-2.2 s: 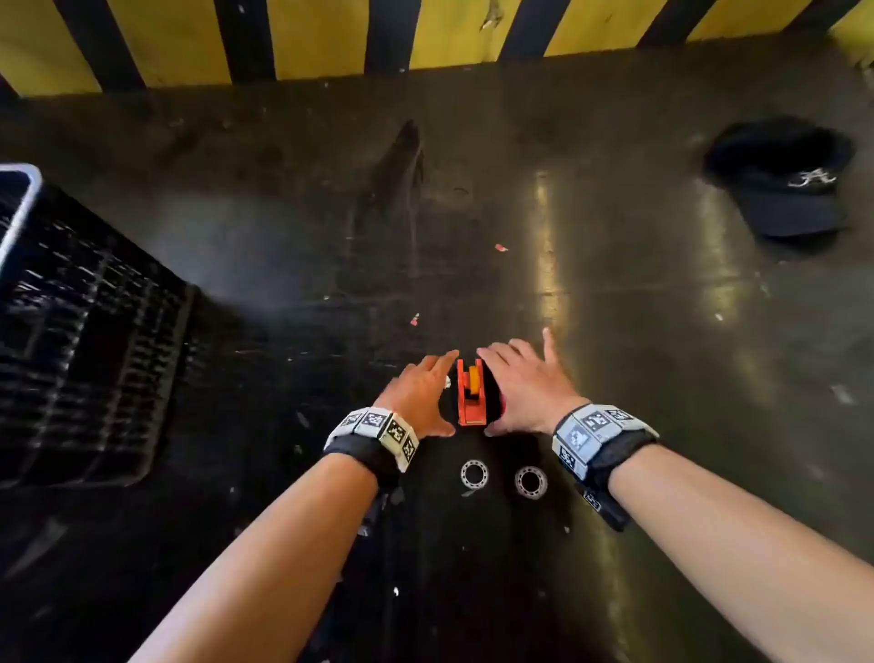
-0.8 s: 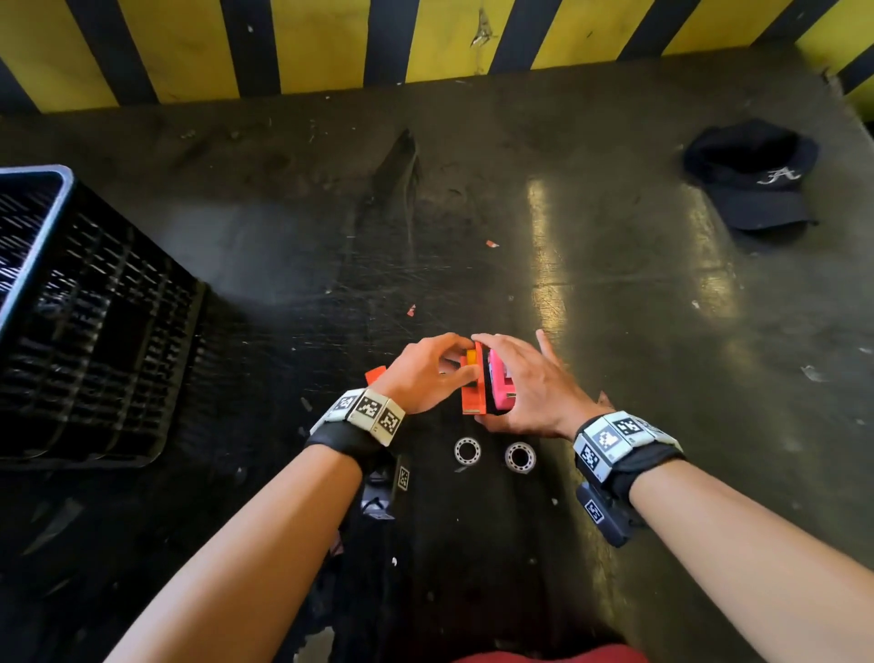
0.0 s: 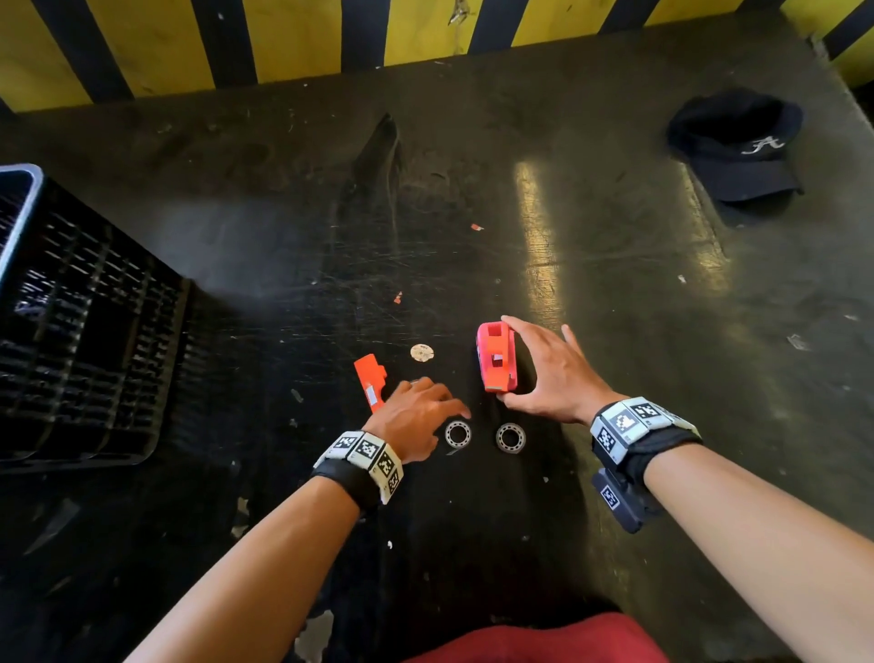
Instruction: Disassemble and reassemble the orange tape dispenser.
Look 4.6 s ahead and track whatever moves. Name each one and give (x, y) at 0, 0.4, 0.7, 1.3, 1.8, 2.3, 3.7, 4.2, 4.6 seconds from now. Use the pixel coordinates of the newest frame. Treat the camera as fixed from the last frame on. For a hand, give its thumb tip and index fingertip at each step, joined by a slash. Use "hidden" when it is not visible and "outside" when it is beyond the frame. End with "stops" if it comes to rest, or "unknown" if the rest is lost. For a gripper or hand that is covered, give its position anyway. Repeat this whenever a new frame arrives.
orange tape dispenser main body: (500, 361) (500, 364) (481, 369) (472, 367) (466, 350) (483, 338) (484, 355) stops
orange tape dispenser side plate: (371, 380) (371, 380) (371, 380) (371, 380) (373, 379) (453, 328) (465, 352) stops
yellow tape roll: (431, 377) (418, 394) stops
clear tape roll: (457, 433) (455, 389) (462, 345) (467, 344) (461, 330) (475, 314) (474, 327) stops
left hand: (436, 433)/(469, 406) (453, 402)/(459, 370) (460, 357)/(461, 329) (455, 351)/(453, 321) (395, 414)/(372, 359) (461, 358)/(452, 303) (468, 330)/(467, 294) (468, 324)/(470, 320) (468, 364)/(472, 364)
right hand: (500, 397)/(505, 316) (504, 405)/(508, 323) (483, 407)/(481, 326) (471, 396)/(470, 332) (468, 379)/(465, 320) (484, 363)/(474, 306) (478, 381)/(476, 313) (476, 391)/(475, 316) (480, 384)/(481, 317)

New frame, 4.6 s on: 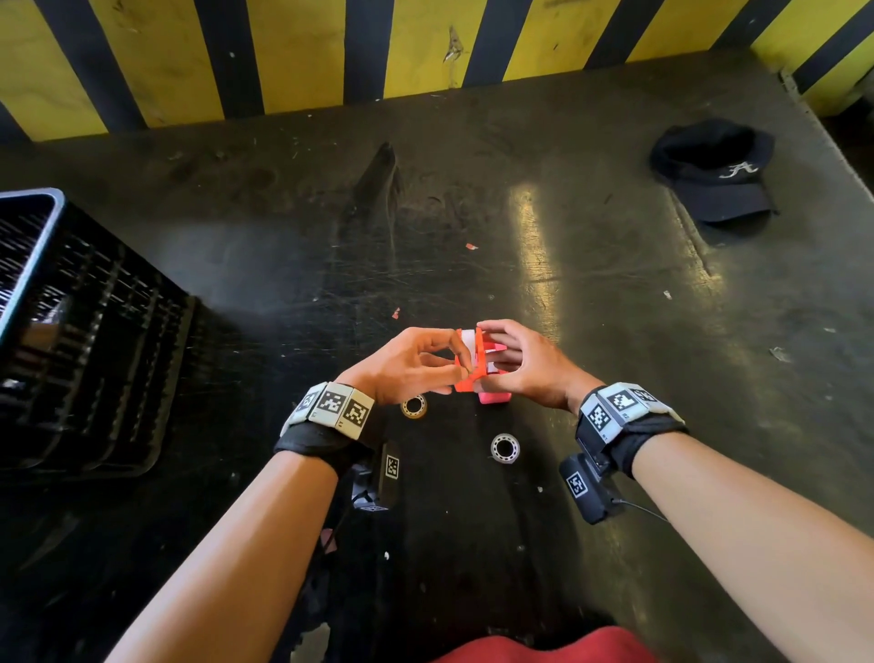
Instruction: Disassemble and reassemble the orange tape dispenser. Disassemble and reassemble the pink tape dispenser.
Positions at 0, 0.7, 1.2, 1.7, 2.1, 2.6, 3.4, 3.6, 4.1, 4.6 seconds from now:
orange tape dispenser main body: (477, 362) (474, 362) (473, 360) (465, 367) (456, 356) (455, 363) stops
orange tape dispenser side plate: (457, 364) (456, 360) (455, 356) (448, 361) (440, 351) (441, 363) hidden hidden hidden (448, 365)
pink tape dispenser: (494, 375) (494, 375) (494, 375) (494, 375) (494, 375) (494, 375) (494, 356) (497, 355) stops
clear tape roll: (468, 343) (468, 346) (465, 345) (457, 353) (449, 347) (449, 352) hidden hidden hidden hidden
clear tape roll: (491, 361) (491, 361) (491, 361) (491, 361) hidden hidden (494, 347) (497, 347) (488, 337) (472, 348)
left hand: (461, 373)/(465, 372) (456, 368)/(454, 351) (466, 386)/(462, 314) (458, 402)/(452, 306) (454, 395)/(450, 307) (456, 401)/(447, 320) (486, 361)/(485, 329) (497, 364)/(498, 333) (487, 351)/(485, 326) (473, 366)/(471, 341)
right hand: (473, 392)/(474, 330) (477, 388)/(477, 329) (473, 392)/(476, 329) (465, 409)/(468, 332) (458, 395)/(461, 329) (461, 401)/(458, 326) (496, 392)/(499, 325) (496, 393)/(503, 321) (505, 396)/(509, 326) (480, 354)/(482, 343)

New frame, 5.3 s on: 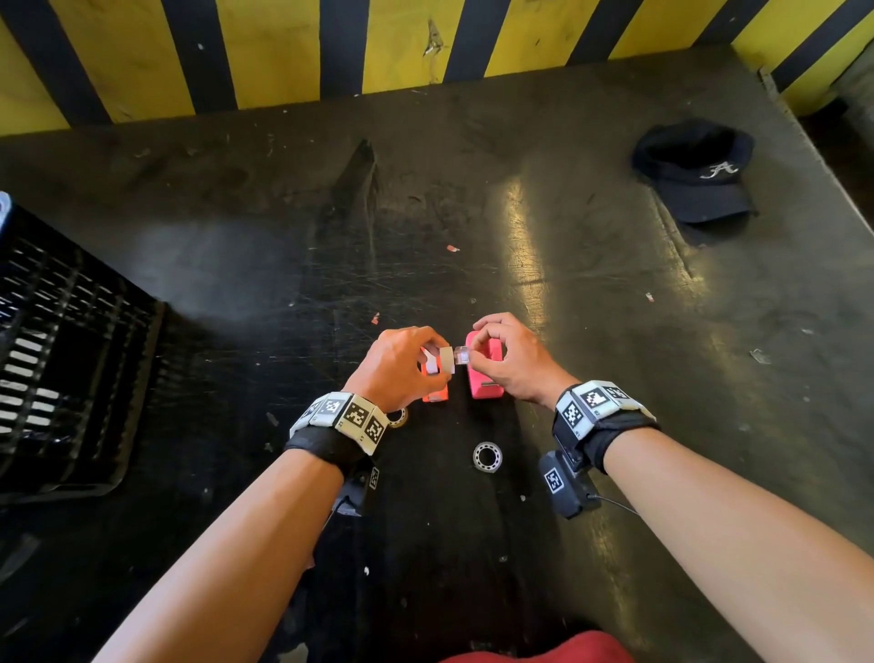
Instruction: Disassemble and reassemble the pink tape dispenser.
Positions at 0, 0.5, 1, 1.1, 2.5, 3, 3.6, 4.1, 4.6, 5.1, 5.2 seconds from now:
clear tape roll: (488, 457) (488, 457) (492, 458) (491, 446) (459, 361) (469, 349) stops
clear tape roll: (447, 360) (429, 455) hidden hidden (432, 453) stops
small translucent tape spindle: (462, 355) (474, 362) (499, 369) (508, 372) (460, 361) (469, 349) hidden hidden hidden hidden hidden
left hand: (446, 379)/(444, 352) (432, 465)/(435, 438) (495, 470)/(503, 435) (498, 455)/(499, 426) (463, 372)/(458, 347) (470, 356)/(471, 333) (473, 366)/(474, 337) (465, 362)/(467, 331) (467, 345)/(465, 342) (470, 373)/(467, 367) (471, 379)/(469, 375)
right hand: (467, 359)/(473, 358) (481, 362)/(486, 362) (504, 373)/(509, 374) (514, 375)/(518, 376) (485, 406)/(483, 324) (477, 409)/(475, 320) (473, 412)/(480, 324) (468, 407)/(472, 335) (469, 409)/(472, 337) stops

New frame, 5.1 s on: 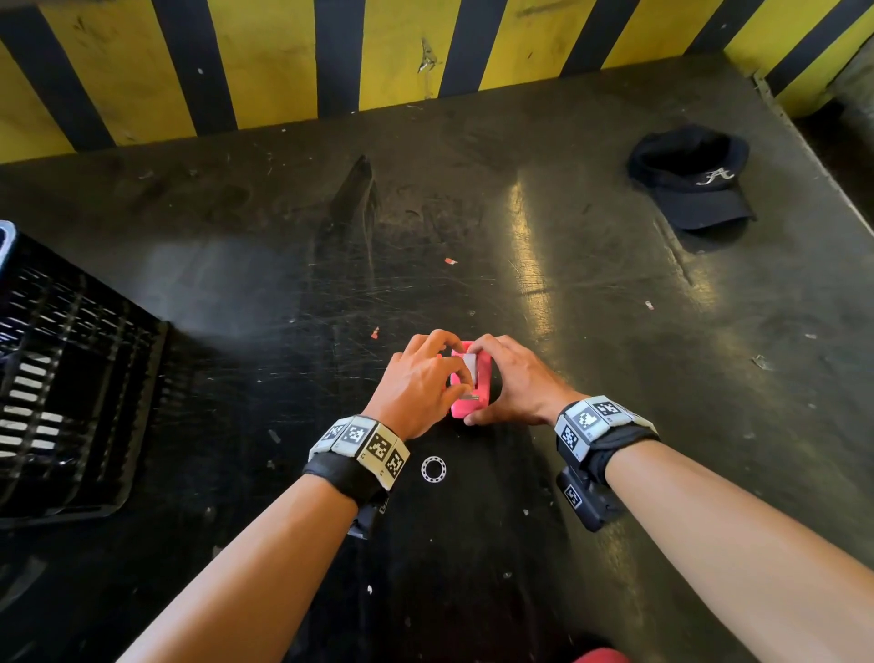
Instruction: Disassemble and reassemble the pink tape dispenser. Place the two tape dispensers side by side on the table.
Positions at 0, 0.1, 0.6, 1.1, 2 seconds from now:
left hand: (468, 387)/(465, 382) (469, 394)/(468, 389) (468, 408)/(472, 398) (392, 410)/(395, 377) (391, 454)/(390, 423)
right hand: (467, 425)/(469, 358) (468, 423)/(470, 355) (460, 421)/(468, 353) (486, 414)/(483, 336) (437, 493)/(422, 458)

